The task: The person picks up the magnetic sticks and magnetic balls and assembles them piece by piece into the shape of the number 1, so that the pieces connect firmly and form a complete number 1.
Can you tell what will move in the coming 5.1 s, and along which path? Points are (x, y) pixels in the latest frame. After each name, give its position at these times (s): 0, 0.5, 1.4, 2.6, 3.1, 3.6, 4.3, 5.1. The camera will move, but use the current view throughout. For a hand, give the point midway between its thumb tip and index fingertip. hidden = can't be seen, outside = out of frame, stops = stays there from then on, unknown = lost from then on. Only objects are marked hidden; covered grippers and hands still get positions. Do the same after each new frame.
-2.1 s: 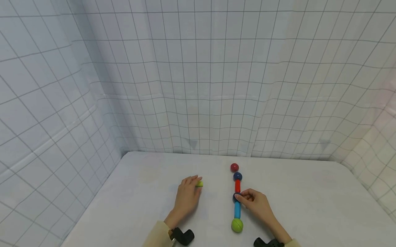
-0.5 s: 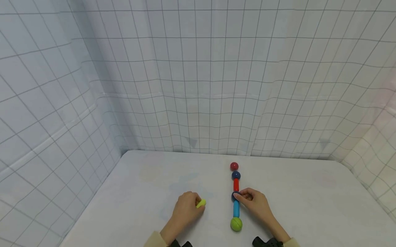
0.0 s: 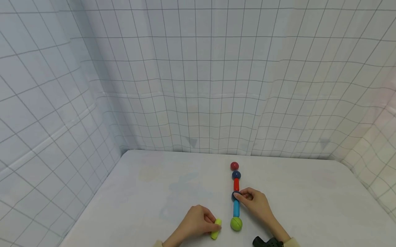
lime green magnetic stick: (217, 229) (227, 238) (234, 240) (235, 239) stops
left hand: (211, 226) (222, 236) (227, 239) (230, 239) stops

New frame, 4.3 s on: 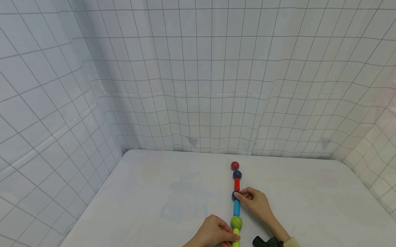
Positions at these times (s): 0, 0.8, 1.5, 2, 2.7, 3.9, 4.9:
left hand: (230, 237) (230, 237) (231, 237) (231, 237) (218, 201) (228, 163) (225, 163)

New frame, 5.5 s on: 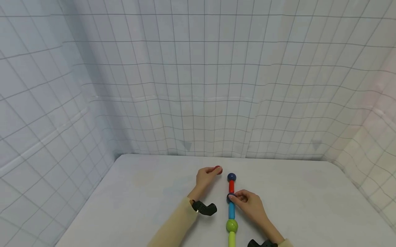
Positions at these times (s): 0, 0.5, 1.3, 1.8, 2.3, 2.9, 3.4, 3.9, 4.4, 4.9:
red magnetic ball: (218, 170) (214, 186) (215, 214) (219, 222) (220, 225) (221, 229) (222, 233) (222, 237) (222, 238) (222, 242)
left hand: (212, 169) (208, 184) (211, 212) (215, 220) (216, 223) (218, 226) (217, 230) (217, 234) (217, 237) (217, 240)
right hand: (226, 196) (226, 196) (226, 196) (226, 195) (226, 193) (225, 192) (226, 192) (229, 197) (229, 215) (226, 228)

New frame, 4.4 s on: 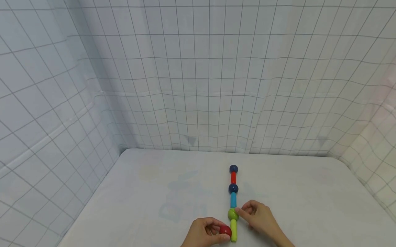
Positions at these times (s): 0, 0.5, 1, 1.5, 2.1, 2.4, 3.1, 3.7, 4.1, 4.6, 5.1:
lime green magnetic stick: (234, 231) (233, 230) (233, 231) (234, 231) (234, 229) (235, 227) (234, 222) stops
red magnetic ball: (225, 232) (225, 235) (225, 237) (226, 238) (228, 239) (228, 239) (229, 236) (232, 238) (234, 236) stops
left hand: (220, 230) (220, 233) (220, 235) (220, 236) (222, 237) (223, 236) (223, 234) (227, 235) stops
right hand: (232, 209) (229, 222) (227, 225) (226, 227) (227, 225) (228, 224) (228, 220) stops

